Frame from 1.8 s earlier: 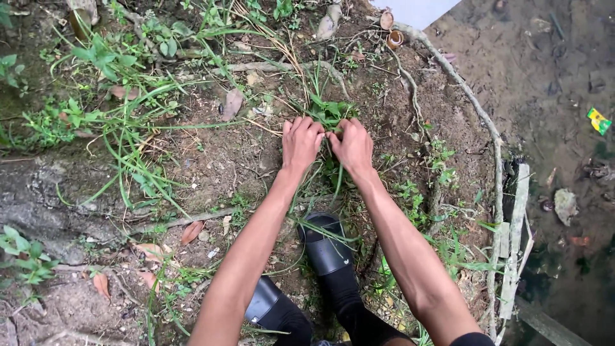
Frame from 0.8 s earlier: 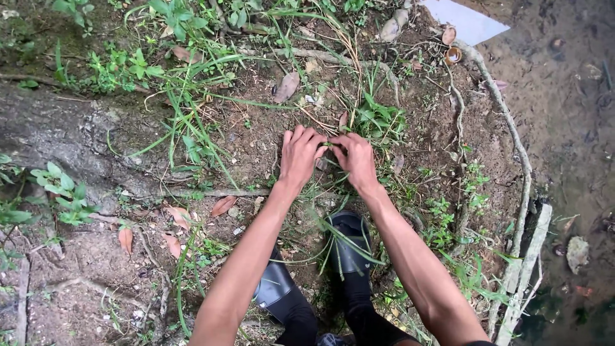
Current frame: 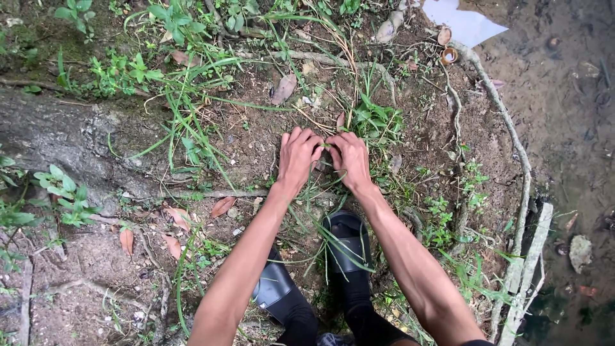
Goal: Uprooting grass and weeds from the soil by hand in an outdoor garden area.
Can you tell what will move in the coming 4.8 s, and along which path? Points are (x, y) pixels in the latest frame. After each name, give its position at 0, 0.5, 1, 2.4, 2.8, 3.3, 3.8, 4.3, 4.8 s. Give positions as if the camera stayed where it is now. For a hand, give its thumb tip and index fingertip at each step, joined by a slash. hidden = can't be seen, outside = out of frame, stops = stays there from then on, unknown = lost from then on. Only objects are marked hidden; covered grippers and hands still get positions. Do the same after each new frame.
tiny weed sprig: (327, 146) (370, 123) (369, 120) hidden hidden hidden hidden hidden hidden
long-bladed grass tuft: (312, 200) (312, 200) (312, 200) (312, 200) (312, 200) (312, 200) (312, 200) (301, 224) (296, 214)
left hand: (321, 150)/(320, 143) (363, 124)/(366, 117) (361, 122)/(361, 116) (237, 176)/(231, 158) (280, 189)/(280, 173) (289, 203)/(292, 186) (286, 227)/(289, 210) (287, 241)/(287, 226) (281, 231)/(279, 220)
right hand: (332, 149)/(329, 141) (373, 123)/(376, 118) (371, 126)/(380, 121) (298, 144)/(284, 127) (325, 177)/(315, 159) (335, 200)/(326, 179) (333, 215)/(321, 196) (308, 232)/(306, 219) (288, 231)/(291, 221)

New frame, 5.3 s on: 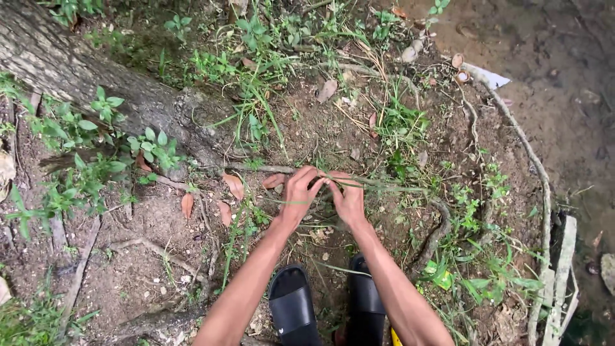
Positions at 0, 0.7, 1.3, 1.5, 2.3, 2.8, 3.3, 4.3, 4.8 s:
long-bladed grass tuft: (346, 179) (321, 148) (394, 109) (406, 100) (390, 115) (390, 115) (390, 115) hidden hidden
small green weed: hidden hidden hidden hidden hidden (307, 171) (304, 168) (382, 111) (393, 108)
left hand: (324, 182)/(322, 173) (314, 169)/(316, 164) (389, 133)/(386, 132) (413, 109)/(407, 113) (369, 121)/(369, 111) (288, 152)/(294, 146) (304, 174)/(300, 165) (374, 113)/(373, 107) (388, 111)/(387, 109)
right hand: (329, 182)/(326, 173) (321, 169)/(320, 170) (390, 139)/(387, 136) (411, 117)/(410, 118) (402, 127)/(403, 122) (327, 164)/(320, 152) (313, 175)/(312, 167) (384, 116)/(384, 112) (392, 114)/(400, 111)

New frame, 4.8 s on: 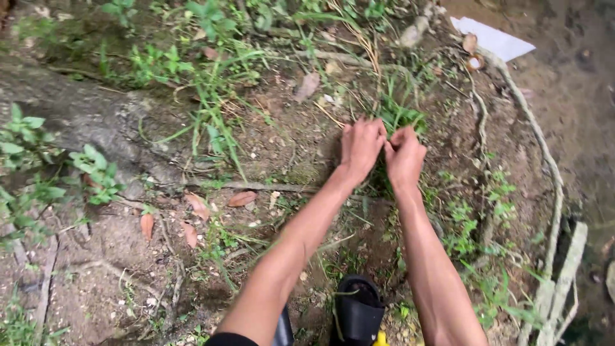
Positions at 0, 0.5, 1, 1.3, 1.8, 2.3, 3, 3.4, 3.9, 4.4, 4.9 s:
broad-leaved seedling: (217, 137) (217, 137) (217, 137) (217, 137) (214, 160) (213, 158) (260, 165) (376, 143) hidden hidden hidden
left hand: (382, 137)/(381, 134) (340, 153)/(341, 144) (277, 178)/(274, 172) (248, 179)/(237, 171) (228, 169)/(222, 167) (225, 162)/(220, 159) (268, 168)/(263, 160) (374, 150)/(370, 144) (368, 140)/(356, 123) (239, 157)/(234, 152) (215, 141)/(214, 139)
right hand: (387, 141)/(396, 138) (373, 154)/(376, 149) (303, 179)/(296, 172) (280, 171)/(268, 164) (248, 164)/(244, 154) (238, 159)/(229, 153) (279, 164)/(283, 162) (378, 156)/(380, 149) (384, 130)/(386, 128) (252, 147)/(248, 138) (232, 139)/(219, 132)

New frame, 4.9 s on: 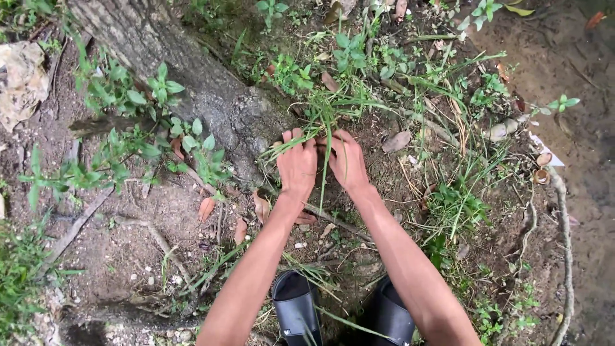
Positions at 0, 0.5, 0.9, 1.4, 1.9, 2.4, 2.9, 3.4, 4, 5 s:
thin grass blades: (322, 136) (328, 153) (395, 178) (461, 209) hidden hidden hidden hidden hidden hidden
spiky grass tuft: hidden hidden hidden hidden (330, 129) (321, 117) (323, 124) (380, 159) (473, 191) (466, 191)
left hand: (309, 146)/(308, 143) (321, 165)/(320, 163) (397, 187)/(396, 184) (453, 209)/(456, 204) (397, 165)/(393, 164) (326, 128)/(319, 120) (329, 128)/(327, 130) (396, 166)/(388, 163) (463, 209)/(458, 210) (342, 130)/(336, 128)
right hand: (326, 151)/(319, 140) (332, 164)/(334, 158) (404, 187)/(404, 183) (462, 214)/(465, 212) (434, 175)/(434, 169) (337, 133)/(335, 117) (334, 133)/(334, 130) (397, 171)/(397, 165) (454, 216)/(458, 214) (371, 143)/(369, 134)

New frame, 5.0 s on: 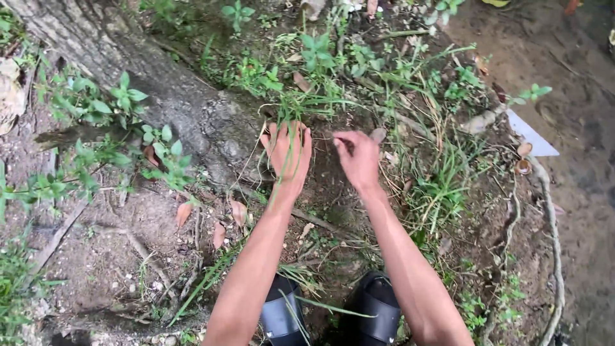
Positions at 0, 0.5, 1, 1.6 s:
small grass tuft: (293, 115) (286, 113) (302, 129) (441, 175)
left hand: (306, 131)/(300, 130) (289, 127)/(287, 121) (314, 144)/(312, 143) (426, 191)/(423, 188)
right hand: (337, 142)/(335, 134) (300, 130)/(297, 121) (317, 148)/(316, 146) (424, 193)/(427, 193)

